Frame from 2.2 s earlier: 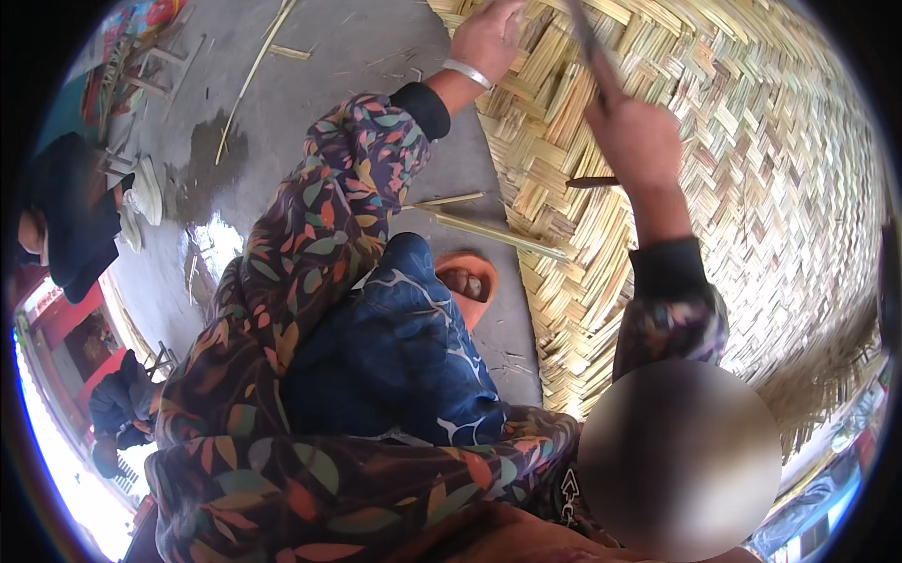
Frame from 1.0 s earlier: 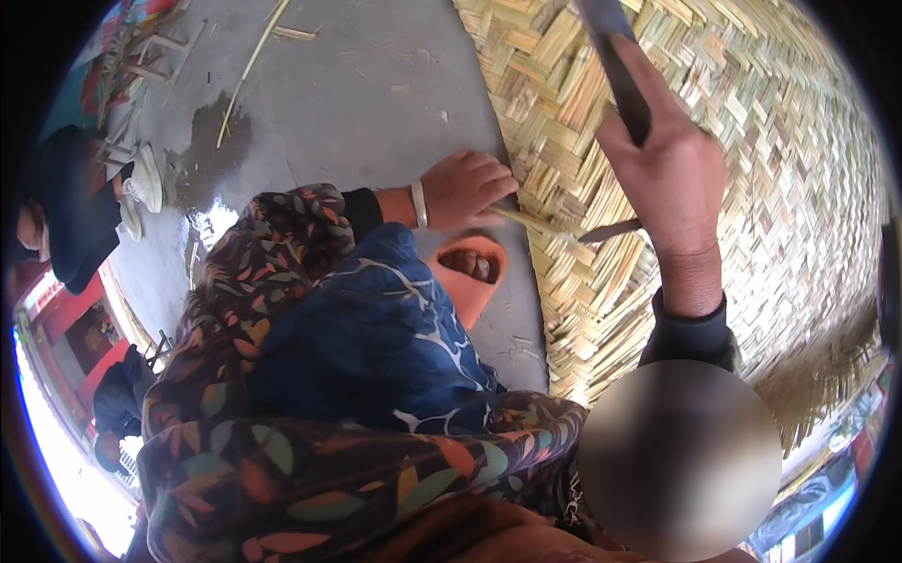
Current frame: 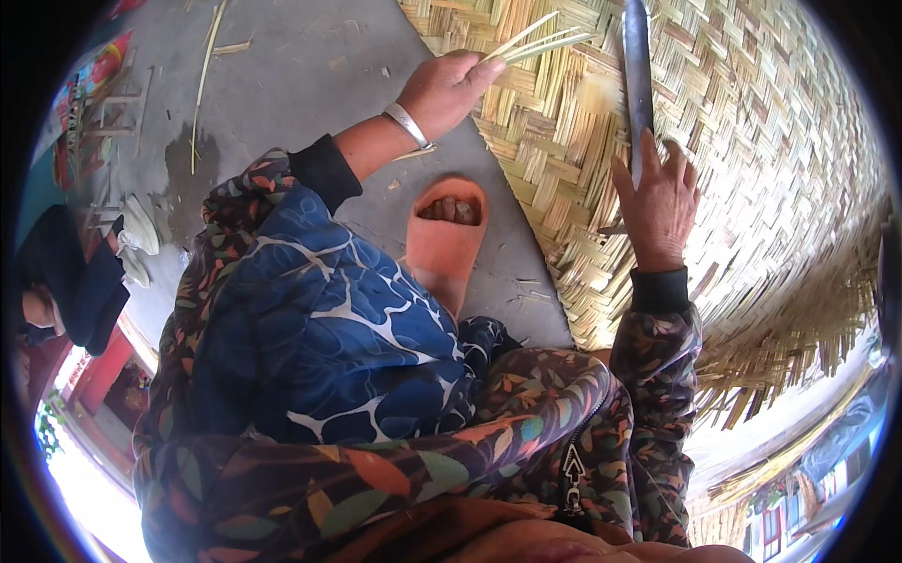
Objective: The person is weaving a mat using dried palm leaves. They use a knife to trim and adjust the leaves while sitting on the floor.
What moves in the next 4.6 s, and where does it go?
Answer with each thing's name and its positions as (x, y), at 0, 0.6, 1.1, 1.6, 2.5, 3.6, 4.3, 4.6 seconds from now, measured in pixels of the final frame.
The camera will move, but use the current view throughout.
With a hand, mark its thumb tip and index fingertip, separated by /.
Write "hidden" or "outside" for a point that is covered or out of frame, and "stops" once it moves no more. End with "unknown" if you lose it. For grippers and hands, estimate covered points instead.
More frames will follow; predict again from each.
bunch of short palm leaf strips: (519, 48) (567, 115) (563, 115) (562, 118) (556, 118) outside outside (489, 0)
left hand: (503, 67)/(478, 83) (533, 115)/(533, 114) (539, 128)/(533, 128) (532, 132)/(528, 135) (533, 155)/(524, 154) (494, 1)/(486, 5) (498, 6)/(484, 8) (496, 9)/(487, 10)
right hand: (623, 163)/(650, 132) (591, 98)/(576, 99) (559, 113)/(549, 108) (549, 127)/(540, 124) (543, 137)/(534, 134) (563, 206)/(564, 187) (540, 210)/(535, 193) (535, 208)/(529, 194)

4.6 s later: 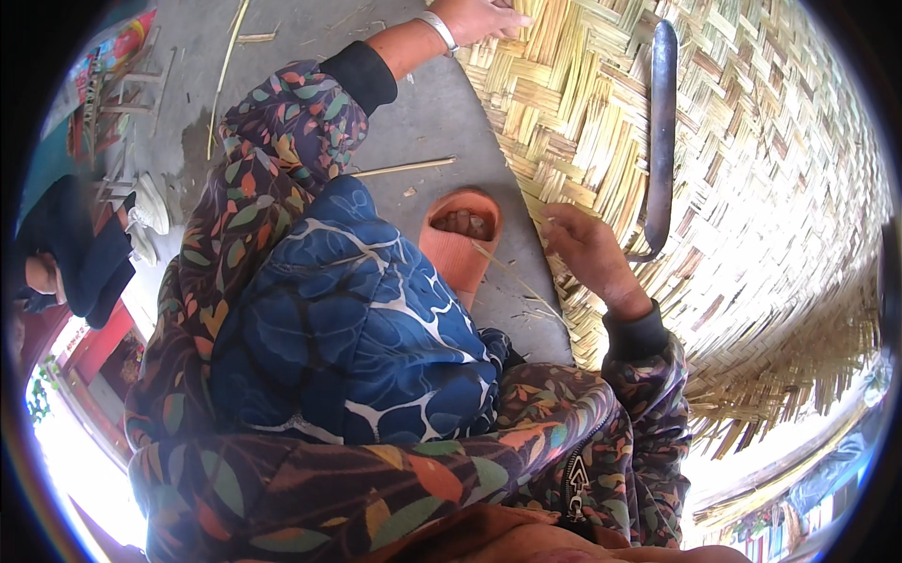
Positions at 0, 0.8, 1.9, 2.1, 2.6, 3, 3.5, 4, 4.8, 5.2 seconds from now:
long curved knife: (662, 141) (662, 141) (673, 135) (648, 115) (599, 66) (589, 52) (579, 49) (638, 141) (766, 315) (742, 401)
bunch of short palm leaf strips: (520, 14) (510, 19) outside outside outside outside outside outside (632, 182) (655, 209)
left hand: (526, 24)/(517, 24) (521, 27)/(506, 25) outside/(541, 3) outside outside outside outside/(540, 2) outside (639, 170)/(632, 162) (659, 235)/(646, 218)
right hand: (549, 229)/(543, 214) (569, 220)/(565, 205) (667, 203)/(691, 160) (638, 169)/(659, 133) (615, 102)/(618, 88) (593, 87)/(601, 66) (582, 84)/(589, 57) (644, 210)/(660, 161) (754, 320)/(778, 285) (718, 415)/(742, 389)

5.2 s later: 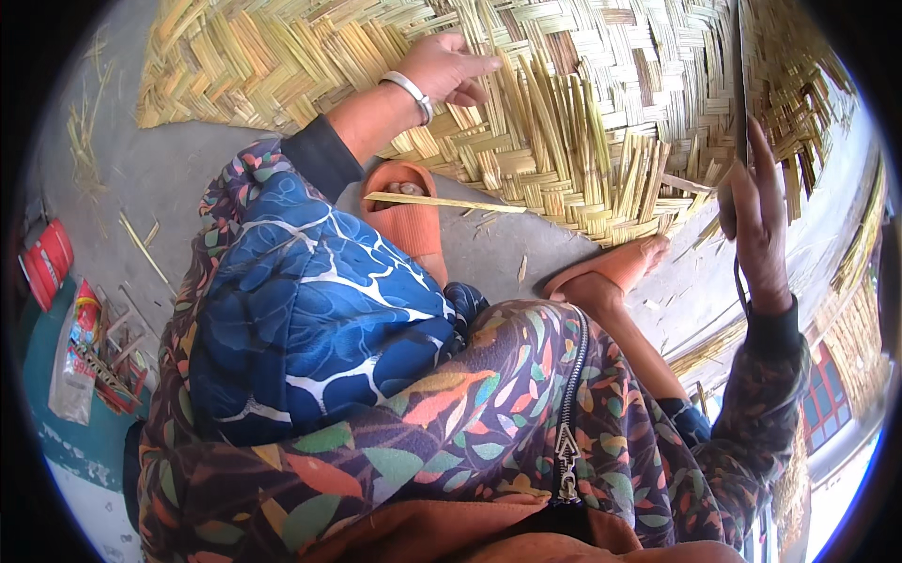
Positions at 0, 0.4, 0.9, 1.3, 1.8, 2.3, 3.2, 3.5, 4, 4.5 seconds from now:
long curved knife: (741, 127) (748, 168) (749, 234) (785, 249) (774, 172) (689, 124) (689, 127) (693, 130) (697, 115) (496, 111)
bunch of short palm leaf strips: (478, 45) (484, 47) (475, 72) (442, 75) (416, 66) (419, 78) (447, 61) (451, 56) (454, 37) (398, 28)
left hand: (501, 59)/(485, 60) (502, 65)/(487, 64) (493, 92)/(467, 95) (460, 99)/(449, 111) (430, 88)/(419, 93) (430, 95)/(413, 99) (460, 81)/(436, 88) (471, 80)/(444, 94) (467, 60)/(456, 71) (445, 44)/(431, 55)
right hand: (737, 168)/(742, 117) (747, 248)/(755, 195) (731, 284)/(750, 251) (761, 270)/(788, 252) (756, 201)/(779, 175) (685, 174)/(702, 132) (695, 185)/(702, 142) (699, 187)/(702, 146) (705, 182)/(706, 137) (542, 168)/(523, 123)

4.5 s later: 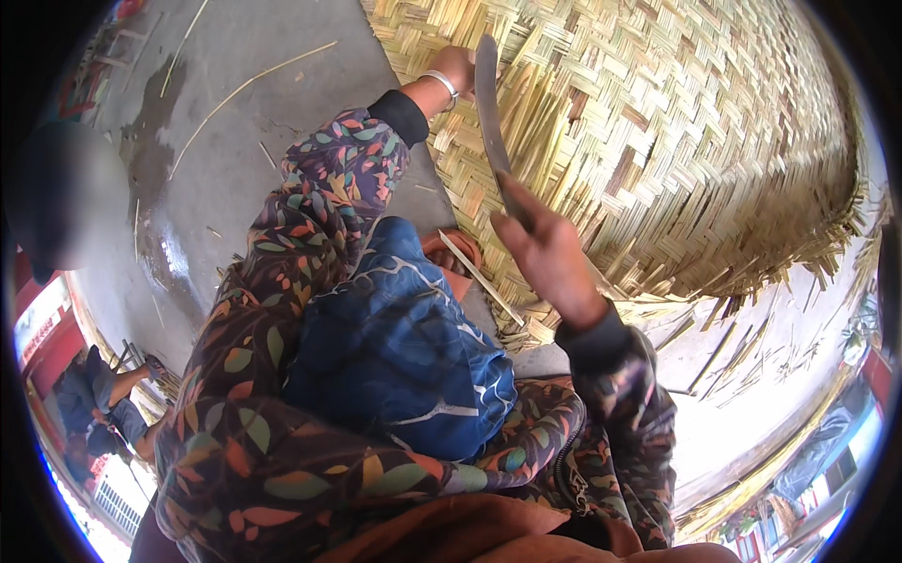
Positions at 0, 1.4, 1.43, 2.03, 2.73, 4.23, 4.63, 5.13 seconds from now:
long curved knife: (499, 162) (513, 115) (512, 115) (524, 218) (558, 159) (517, 124) (520, 152) (586, 189)
bunch of short palm leaf strips: (476, 35) (501, 43) (500, 43) (511, 34) hidden (501, 42) (505, 50) (516, 59)
left hand: (501, 72)/(485, 70) (514, 75)/(488, 61) (514, 76)/(488, 63) (516, 50)/(506, 47) (530, 29)/(527, 28) (512, 56)/(503, 65) (513, 68)/(498, 67) (517, 70)/(521, 70)
right hand: (504, 220)/(512, 179) (500, 149)/(515, 126) (501, 149)/(515, 128) (548, 291)/(542, 245) (574, 214)/(572, 177) (506, 160)/(525, 135) (516, 193)/(528, 167) (583, 245)/(587, 201)

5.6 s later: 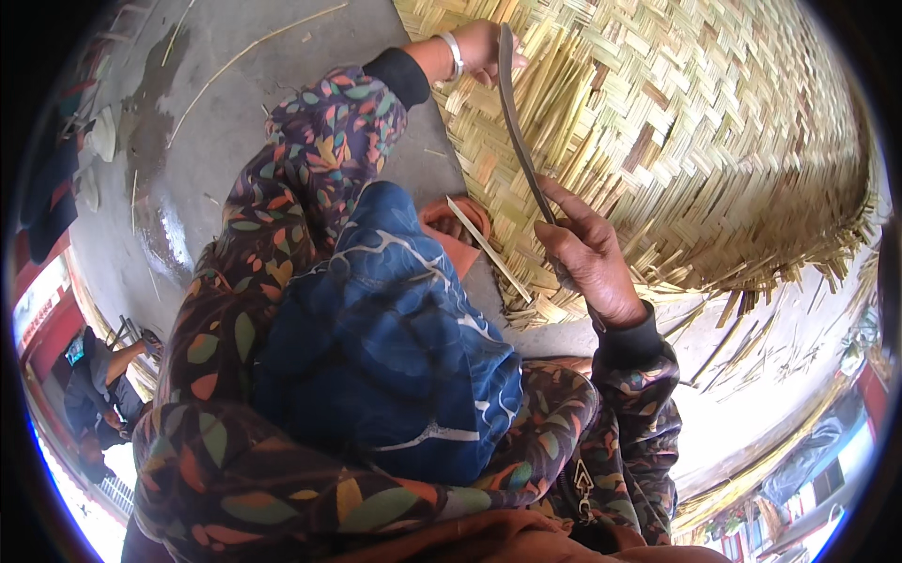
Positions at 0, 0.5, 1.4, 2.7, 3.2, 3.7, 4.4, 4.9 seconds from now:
long curved knife: (528, 169) (552, 146) (531, 112) (533, 114) (534, 112) (576, 229) (509, 205) (544, 172)
bunch of short palm leaf strips: (519, 35) (515, 41) (514, 51) (522, 47) (524, 47) (534, 38) (536, 48) (505, 35)
left hand: (529, 62)/(517, 67) (517, 54)/(512, 55) (518, 57)/(508, 66) (530, 52)/(521, 67) (538, 59)/(522, 54) (526, 50)/(520, 44) (536, 86)/(532, 85) (527, 74)/(512, 82)
right hand: (545, 231)/(540, 188) (559, 189)/(560, 164) (519, 147)/(535, 114) (521, 151)/(537, 116) (521, 150)/(537, 116) (593, 307)/(589, 255) (539, 293)/(525, 230) (554, 216)/(546, 189)

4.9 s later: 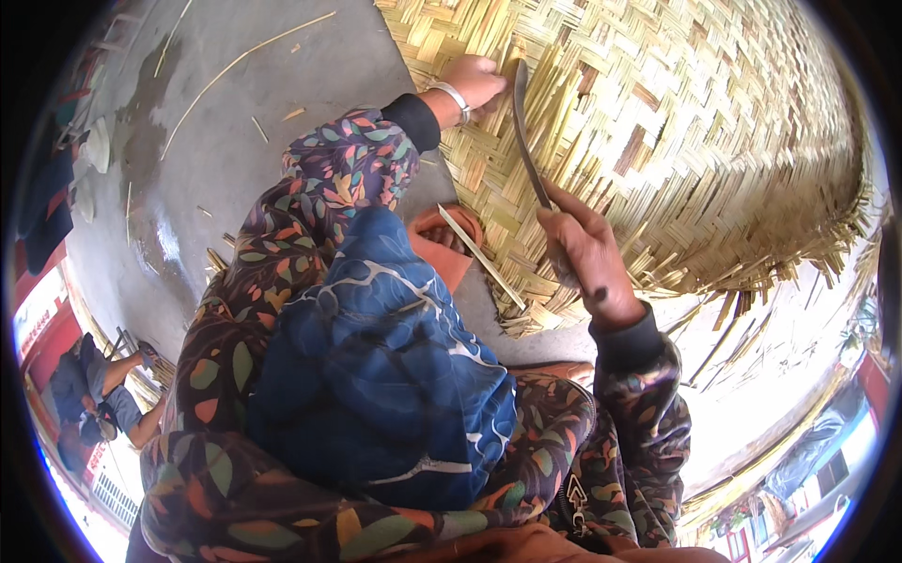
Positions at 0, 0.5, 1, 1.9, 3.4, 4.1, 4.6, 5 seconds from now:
long curved knife: (536, 180) (537, 159) (528, 141) (532, 139) (583, 236) (585, 226) (581, 219) (574, 221)
bunch of short palm leaf strips: (495, 42) (503, 43) (503, 43) (504, 43) (508, 54) (531, 70) (527, 66) (528, 76)
left hand: (518, 81)/(503, 89) (522, 75)/(516, 79) (535, 74)/(511, 81) (526, 81)/(509, 86) (525, 89)/(499, 76) (530, 100)/(511, 105) (521, 103)/(505, 99) (527, 106)/(522, 103)
right hand: (546, 224)/(538, 197) (530, 204)/(543, 175) (511, 182)/(530, 146) (518, 180)/(534, 144) (591, 310)/(597, 253) (585, 288)/(587, 234) (581, 285)/(586, 231) (574, 281)/(578, 231)

